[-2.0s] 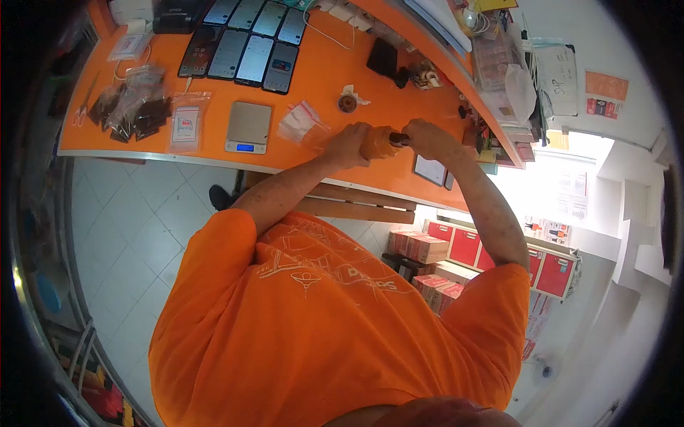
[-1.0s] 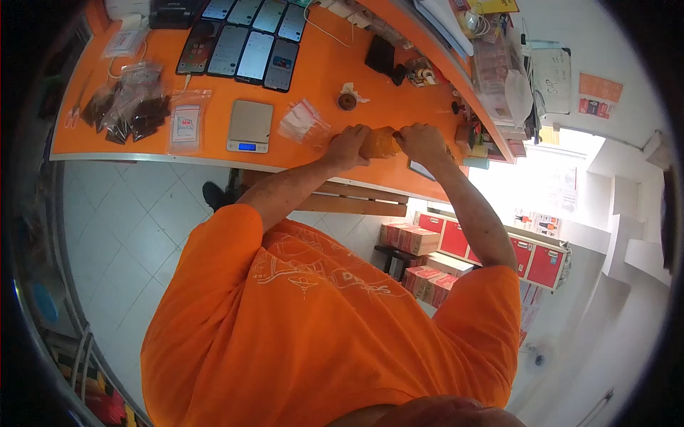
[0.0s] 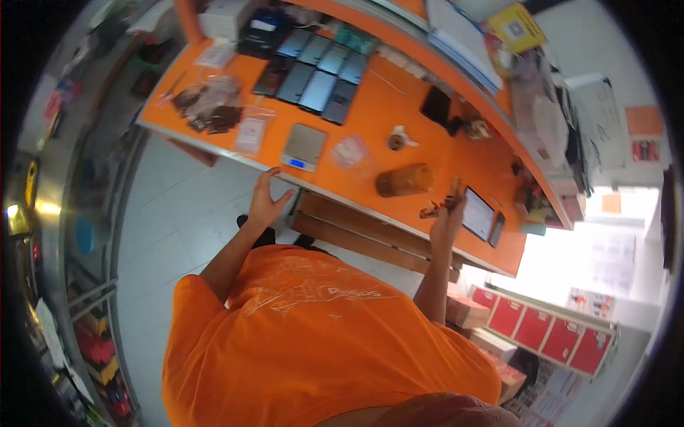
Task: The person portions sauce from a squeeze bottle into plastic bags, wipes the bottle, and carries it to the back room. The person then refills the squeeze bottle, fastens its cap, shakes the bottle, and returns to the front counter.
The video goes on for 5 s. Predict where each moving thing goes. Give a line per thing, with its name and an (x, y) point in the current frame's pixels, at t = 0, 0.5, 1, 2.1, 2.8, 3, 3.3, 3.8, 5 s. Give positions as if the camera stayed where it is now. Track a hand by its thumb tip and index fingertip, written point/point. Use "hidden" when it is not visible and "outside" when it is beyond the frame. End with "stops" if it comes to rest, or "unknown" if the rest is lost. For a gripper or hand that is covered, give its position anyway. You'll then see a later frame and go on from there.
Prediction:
squeezed sauce pouch: (440, 206) (130, 159) (126, 42) hidden hidden hidden hidden hidden hidden
left hand: (296, 190)/(284, 167) (140, 228)/(131, 221) (100, 233)/(99, 235) (98, 168)/(102, 163) (325, 186)/(330, 174) (462, 216)/(470, 197) (572, 213)/(580, 200) (604, 190)/(604, 184) (619, 204)/(618, 198)
right hand: (442, 207)/(453, 188) (134, 169)/(133, 129) (122, 50)/(130, 36) (137, 62)/(117, 66) (445, 341)/(446, 308) (477, 338)/(477, 311) (505, 321)/(506, 303) (519, 291)/(516, 281) (554, 272)/(554, 268)

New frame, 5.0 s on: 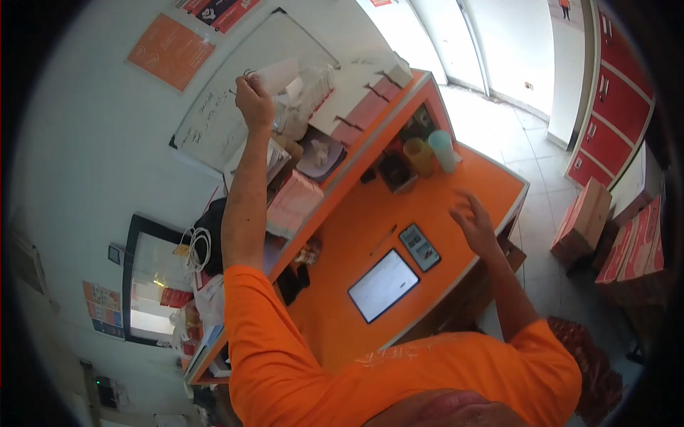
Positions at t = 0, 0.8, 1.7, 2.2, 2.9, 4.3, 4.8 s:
crumpled white tissue: (276, 77) (316, 377) (319, 355) (360, 357) (348, 344) (322, 278) (325, 318)
black tablet: (383, 285) (383, 285) (383, 285) (383, 285) (383, 285) (350, 254) (348, 254)
dark smartphone: (419, 247) (419, 247) (419, 247) (419, 247) (419, 247) (382, 227) (379, 226)
left hand: (254, 75)/(252, 79) (301, 372)/(320, 351) (326, 356)/(333, 350) (362, 360)/(358, 351) (349, 342)/(355, 340) (326, 274)/(329, 276) (336, 317)/(321, 303)
right hand: (450, 211)/(453, 193) (319, 379)/(302, 372) (338, 388)/(323, 364) (372, 337)/(375, 316) (393, 306)/(384, 291) (381, 245)/(383, 223) (337, 329)/(329, 309)

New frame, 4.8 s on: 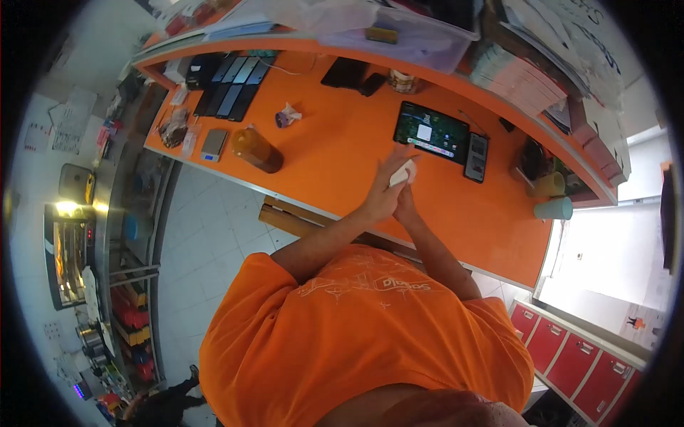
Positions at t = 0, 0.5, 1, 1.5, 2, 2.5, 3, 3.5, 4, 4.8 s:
squeeze bottle of brown sauce: (258, 151) (258, 151) (258, 151) (258, 151) (258, 151) (258, 151) (253, 153) (262, 156) (275, 157) (288, 158)
purple nozzle cap: (283, 120) (283, 120) (283, 120) (282, 121) (277, 118) (250, 119) (235, 145) (259, 143) (275, 142) (277, 150)
small stained white tissue: (292, 112) (292, 112) (292, 112) (292, 112) (282, 117) (249, 112) (231, 141) (254, 138) (273, 137) (280, 149)
crumpled white tissue: (403, 173) (308, 184) (326, 111) (342, 115) stops
left hand: (412, 185)/(420, 158) (309, 188)/(310, 196) (209, 160)/(217, 161) (281, 126)/(271, 103) (269, 123)/(265, 104) (231, 135)/(226, 108) (249, 166)/(252, 137) (261, 173)/(241, 142) (278, 172)/(260, 147) (300, 165)/(278, 144)
right hand: (381, 185)/(393, 157) (292, 204)/(277, 157) (330, 112)/(327, 106) (303, 102)/(307, 99) (275, 114)/(275, 115) (239, 112)/(241, 106) (221, 141)/(219, 131) (239, 141)/(236, 138) (258, 140)/(256, 137) (268, 147)/(269, 141)

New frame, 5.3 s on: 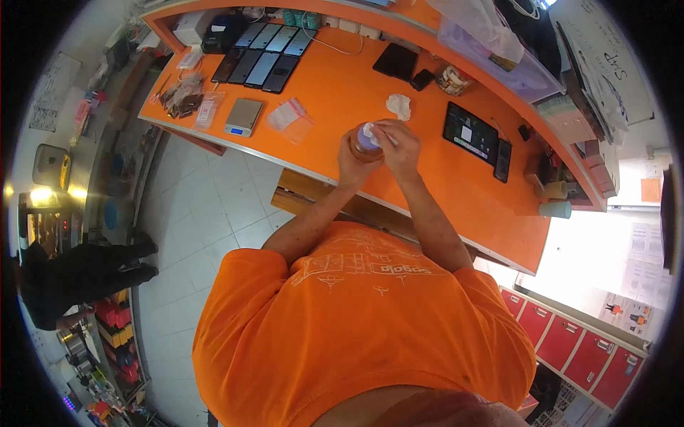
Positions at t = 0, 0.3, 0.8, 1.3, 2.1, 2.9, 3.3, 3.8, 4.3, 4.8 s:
squeeze bottle of brown sauce: (363, 146) (359, 146) (358, 149) (347, 147) (409, 131) (414, 126) (368, 142) (373, 124) (344, 120) (338, 121)
purple nozzle cap: (369, 137) (366, 138) (371, 137) (381, 140) (469, 113) (452, 97) (408, 79) (407, 79) (346, 103) (340, 104)
small stained white tissue: (371, 130) (369, 130) (367, 126) (367, 134) (467, 106) (458, 95) (417, 75) (417, 84) (352, 106) (403, 113)
left hand: (386, 157)/(360, 130) (384, 155)/(362, 131) (383, 159)/(361, 131) (375, 155)/(365, 134) (335, 137)/(333, 102) (258, 123)/(259, 112) (270, 105)/(270, 96) (274, 95)/(277, 87) (299, 117)/(300, 109) (301, 141)/(299, 133)
right hand: (373, 134)/(376, 125) (379, 140)/(376, 136) (376, 129)/(374, 121) (371, 154)/(380, 132) (461, 115)/(461, 101) (449, 98)/(437, 87) (408, 87)/(405, 75) (403, 78)/(402, 69) (330, 111)/(346, 94) (422, 99)/(426, 99)

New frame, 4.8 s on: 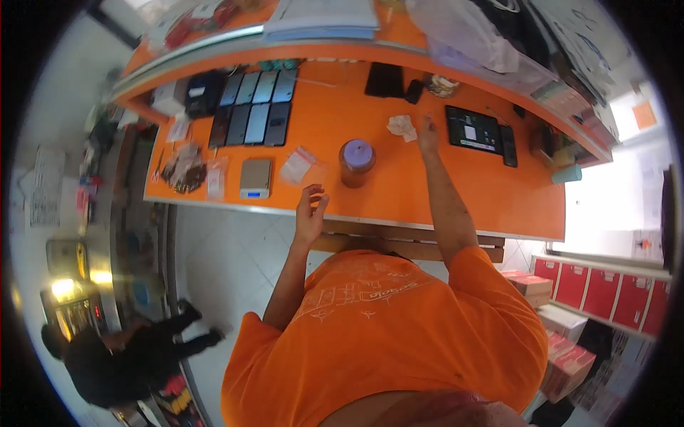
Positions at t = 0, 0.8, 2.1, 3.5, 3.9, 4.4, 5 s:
squeeze bottle of brown sauce: (356, 165) (356, 165) (356, 165) (356, 165) (355, 150) (334, 195) (333, 201)
purple nozzle cap: (358, 153) (358, 153) (358, 153) (358, 153) (353, 126) (281, 192) (288, 207)
small clear zip bag: hidden (305, 171) (282, 205) (276, 198) (272, 193) (271, 199) (279, 208)
left hand: (327, 196)/(321, 187) (316, 178)/(316, 170) (276, 211)/(273, 215) (277, 204)/(270, 189) (281, 198)/(268, 182) (278, 207)/(270, 188) (287, 216)/(282, 197)
right hand: (424, 117)/(427, 113) (384, 209)/(383, 204) (277, 215)/(283, 217) (343, 172)/(368, 142) (335, 143)/(362, 118) (309, 215)/(280, 179) (322, 221)/(288, 196)

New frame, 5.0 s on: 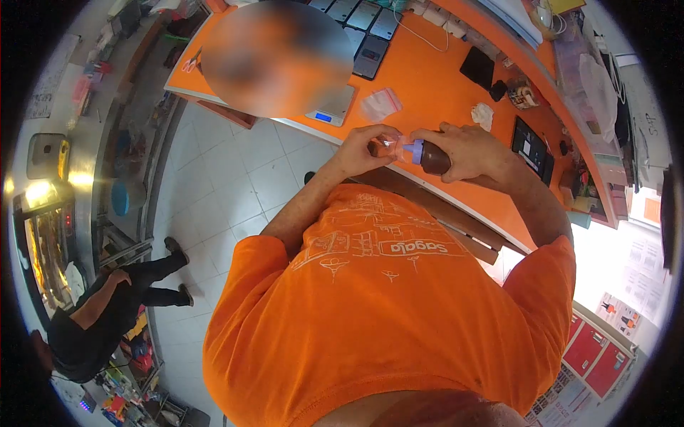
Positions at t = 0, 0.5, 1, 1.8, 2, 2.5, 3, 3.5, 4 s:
squeeze bottle of brown sauce: (449, 163) (451, 161) (428, 134) (440, 124) (440, 124) (440, 124) (440, 124) (440, 122) (349, 158)
purple nozzle cap: (415, 152) (416, 148) (436, 117) (457, 118) (457, 118) (457, 118) (457, 118) (458, 110) (366, 99)
small clear zip bag: (386, 146) (385, 141) (354, 109) (359, 99) (346, 101) (307, 97) (261, 52) (250, 50) hidden
left hand: (396, 159)/(398, 137) (397, 154)/(398, 135) (364, 114)/(348, 98) (350, 90)/(355, 85) (335, 83)/(342, 82) (298, 80)/(305, 84) (256, 38)/(262, 39) (279, 73)/(268, 67) (251, 250)/(240, 244)
right hand: (448, 181)/(416, 140) (446, 178)/(419, 137) (419, 143)/(439, 102) (378, 99)/(378, 91) (363, 91)/(362, 88) (310, 94)/(310, 93) (422, 113)/(430, 112) (431, 119)/(472, 103) (347, 149)/(366, 81)

